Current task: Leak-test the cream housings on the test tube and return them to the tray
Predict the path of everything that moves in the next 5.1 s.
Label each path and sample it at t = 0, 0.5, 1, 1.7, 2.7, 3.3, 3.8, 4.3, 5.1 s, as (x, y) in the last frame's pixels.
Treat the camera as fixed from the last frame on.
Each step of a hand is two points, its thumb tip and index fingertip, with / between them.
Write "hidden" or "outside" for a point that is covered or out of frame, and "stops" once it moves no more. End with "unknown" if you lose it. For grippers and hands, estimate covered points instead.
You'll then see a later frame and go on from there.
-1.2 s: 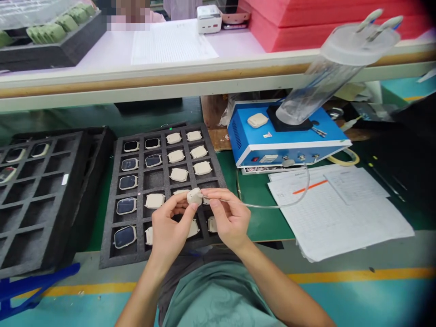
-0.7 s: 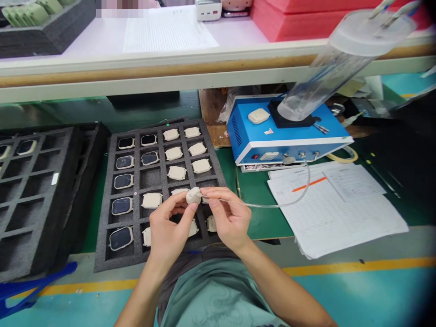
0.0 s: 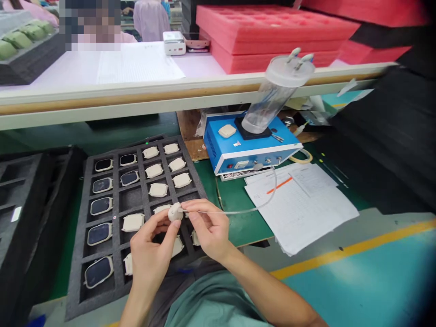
cream watch housing: (175, 213) (175, 212) (175, 212) (176, 213) (175, 212) (174, 213) (134, 200) stops
cream watch housing: (129, 178) (129, 178) (129, 178) (129, 178) (129, 178) (129, 178) (129, 178) (129, 184) (175, 214)
thin clear test hose: (255, 209) (256, 208) (257, 209) (257, 210) (259, 206) (257, 211) (250, 219) (250, 218) (255, 215)
left hand: (178, 220)/(175, 210) (179, 220)/(174, 210) (179, 220)/(174, 210) (179, 221)/(175, 212) (179, 220)/(174, 210) (169, 219)/(169, 209) (124, 198)/(140, 192) (127, 190)/(131, 183) (176, 221)/(173, 212)
right hand: (191, 213)/(184, 213) (191, 212)/(184, 213) (191, 212)/(183, 214) (191, 213)/(184, 215) (191, 212)/(183, 213) (192, 214)/(184, 216) (191, 221)/(184, 224) (190, 221)/(182, 223) (194, 216)/(186, 216)

